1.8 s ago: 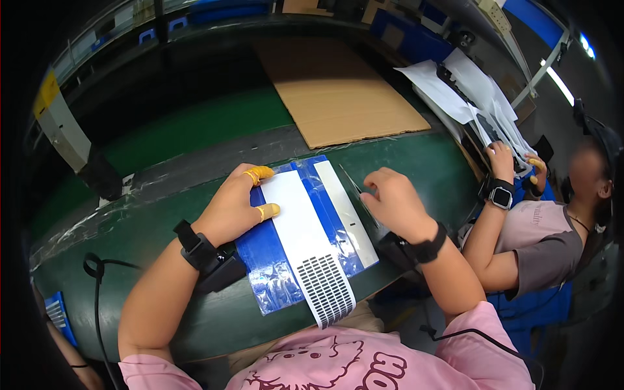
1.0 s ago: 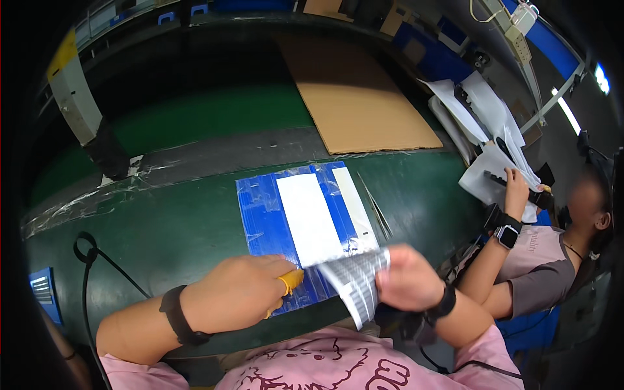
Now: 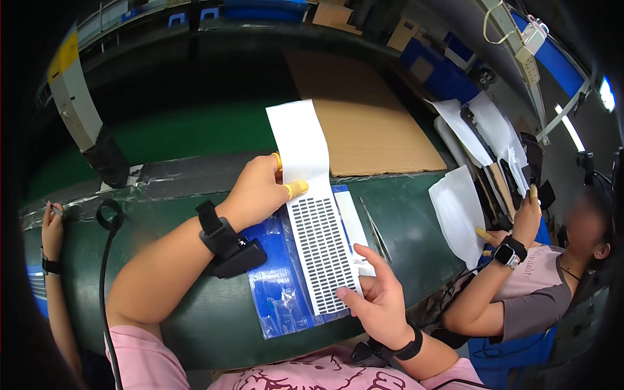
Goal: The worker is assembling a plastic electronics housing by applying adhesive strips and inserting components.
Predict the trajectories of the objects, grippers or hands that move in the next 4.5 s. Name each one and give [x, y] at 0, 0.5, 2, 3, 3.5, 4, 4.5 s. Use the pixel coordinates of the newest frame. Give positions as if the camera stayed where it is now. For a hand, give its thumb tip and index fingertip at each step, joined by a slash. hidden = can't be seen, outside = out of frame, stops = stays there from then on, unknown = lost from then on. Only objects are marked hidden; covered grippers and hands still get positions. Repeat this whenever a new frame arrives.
white sheet of black adhesive strips: [312, 200] [303, 209] [303, 211] stops
left hand: [302, 184]/[302, 172] [295, 192]/[286, 187] [287, 186]/[283, 183] [287, 188]/[278, 187] [286, 180]/[279, 178] [280, 180]/[272, 179] [280, 177]/[275, 179]
right hand: [343, 288]/[357, 249] [335, 297]/[339, 256] [307, 240]/[298, 180] [384, 250]/[334, 247] [348, 187]/[316, 187] [327, 258]/[298, 257] [548, 249]/[520, 235]

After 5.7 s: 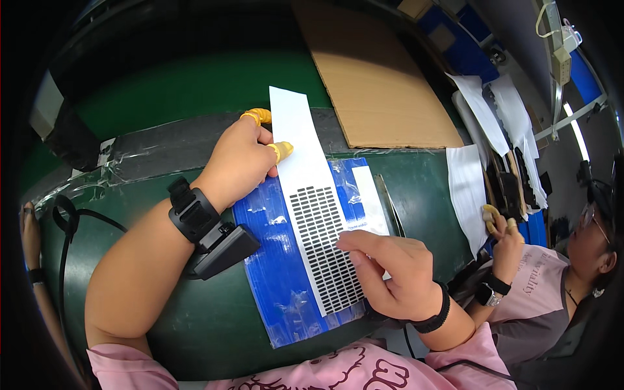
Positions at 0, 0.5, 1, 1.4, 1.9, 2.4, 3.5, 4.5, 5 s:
metal tweezers: [392, 207] [395, 212] [369, 144] [370, 152] [362, 164] [383, 182] [385, 161] [363, 154] [370, 165]
black plastic housing: hidden hidden hidden [535, 134] [535, 134] [535, 134] [535, 134] [473, 95] [324, 89]
left hand: [282, 148]/[275, 149] [281, 148]/[274, 145] [282, 158]/[278, 132] [281, 158]/[277, 135] [278, 154]/[276, 131] [282, 151]/[280, 132] [278, 123]/[277, 104] [218, 69]/[230, 71] [195, 95]/[217, 102]
right hand: [357, 258]/[344, 234] [402, 227]/[407, 210] [356, 149]/[350, 148] [355, 158]/[350, 147] [345, 167]/[325, 150] [361, 187]/[347, 174] [368, 159]/[352, 145] [359, 148]/[355, 143] [350, 162]/[356, 157]

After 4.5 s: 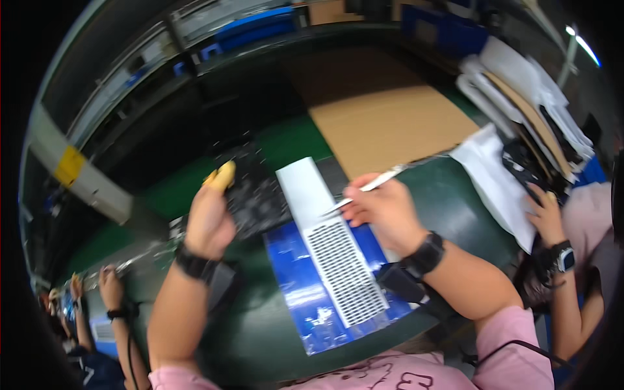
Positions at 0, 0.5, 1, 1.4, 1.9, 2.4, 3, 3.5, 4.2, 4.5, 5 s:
metal tweezers: [363, 191] [376, 199] [375, 198] [349, 220] [358, 223] [355, 226] [358, 225] [372, 197] [367, 200] [358, 217] [358, 221]
black plastic housing: [249, 180] [251, 183] [264, 184] [278, 203] [281, 203] [283, 205] [289, 203] [232, 163] [263, 195] [305, 211] [324, 225]
left hand: [239, 159]/[249, 157] [229, 181]/[246, 181] [240, 183]/[259, 176] [250, 197]/[288, 190] [250, 199]/[291, 192] [252, 203]/[279, 191] [277, 223]/[279, 189] [217, 188]/[211, 150] [221, 179]/[247, 170] [250, 195]/[290, 188] [267, 212]/[306, 203]
right hand: [362, 186]/[362, 182] [362, 199]/[368, 193] [363, 197]/[367, 190] [340, 224]/[342, 200] [349, 225]/[352, 202] [345, 230]/[348, 206] [346, 228]/[349, 204] [362, 193]/[364, 182] [355, 201]/[354, 189] [352, 214]/[351, 186] [351, 217]/[349, 194]

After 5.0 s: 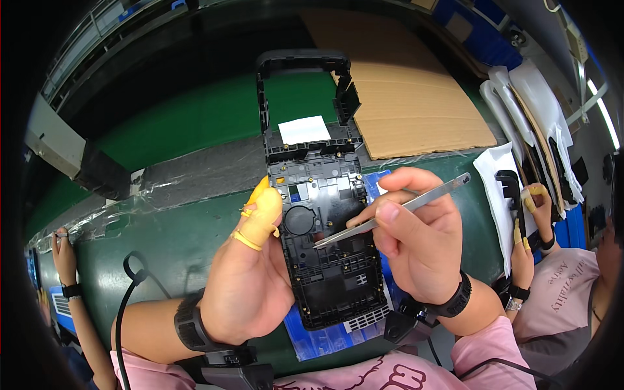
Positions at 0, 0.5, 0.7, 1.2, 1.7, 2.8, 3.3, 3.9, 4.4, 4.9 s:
metal tweezers: [392, 212] [394, 211] [395, 211] [421, 187] [401, 189] [386, 185] [408, 175] [413, 162] [404, 184] [486, 135]
black plastic housing: [320, 200] [317, 198] [319, 197] [251, 98] [120, 128] stops
black plastic housing: hidden hidden hidden [523, 199] [523, 199] [523, 199] [523, 199] [523, 199] [523, 199] [440, 86]
left hand: [268, 183]/[318, 174] [265, 185]/[315, 175] [267, 183]/[316, 173] [229, 87]/[235, 73] [309, 211]/[322, 149] [299, 233]/[310, 175] [310, 229]/[312, 192] [314, 222]/[310, 196] [305, 233]/[302, 191] [416, 76]/[392, 72]

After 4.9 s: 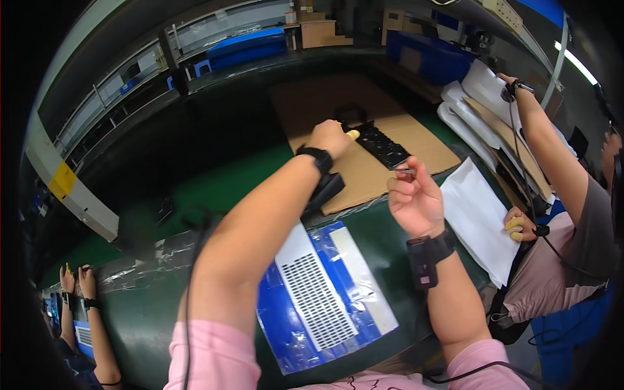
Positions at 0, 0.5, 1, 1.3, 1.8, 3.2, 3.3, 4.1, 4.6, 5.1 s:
metal tweezers: [404, 171] [382, 187] [303, 255] [307, 266] [311, 262] [315, 260] [317, 260] [320, 234] [320, 236] [319, 249]
black plastic housing: [372, 138] [323, 137] [237, 246] [255, 245] [260, 245] [253, 241] [255, 241] [177, 219] [200, 220] [231, 235]
left hand: [357, 135]/[339, 137] [304, 130]/[301, 125] [225, 243]/[243, 230] [226, 243]/[256, 233] [225, 240]/[265, 236] [256, 278]/[249, 232] [260, 283]/[250, 231] [185, 211]/[197, 201] [194, 209]/[214, 202] [214, 226]/[243, 215]
right hand: [424, 167]/[413, 161] [400, 179]/[389, 178] [291, 255]/[291, 239] [299, 264]/[303, 247] [303, 263]/[305, 243] [303, 265]/[301, 246] [306, 263]/[304, 245] [304, 241]/[307, 230] [305, 242]/[306, 232] [310, 256]/[311, 231]

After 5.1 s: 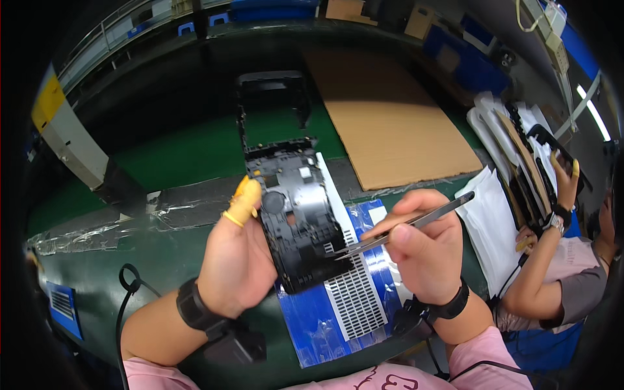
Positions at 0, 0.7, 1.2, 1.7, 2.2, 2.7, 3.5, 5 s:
metal tweezers: [405, 226] [394, 236] [393, 237] [394, 236] [400, 260] [401, 262] [405, 283] [392, 247]
black plastic housing: [293, 193] [329, 224] [326, 224] [320, 216] [313, 208] [309, 203] [308, 199] [312, 210]
left hand: [251, 176]/[291, 169] [290, 219]/[330, 206] [286, 215]/[329, 206] unknown
right hand: [393, 233]/[395, 203] [379, 236]/[383, 212] [378, 241]/[383, 217] [379, 241]/[382, 216] [370, 271]/[375, 248] [370, 274]/[373, 252] [365, 287]/[368, 269] [379, 249]/[385, 226]

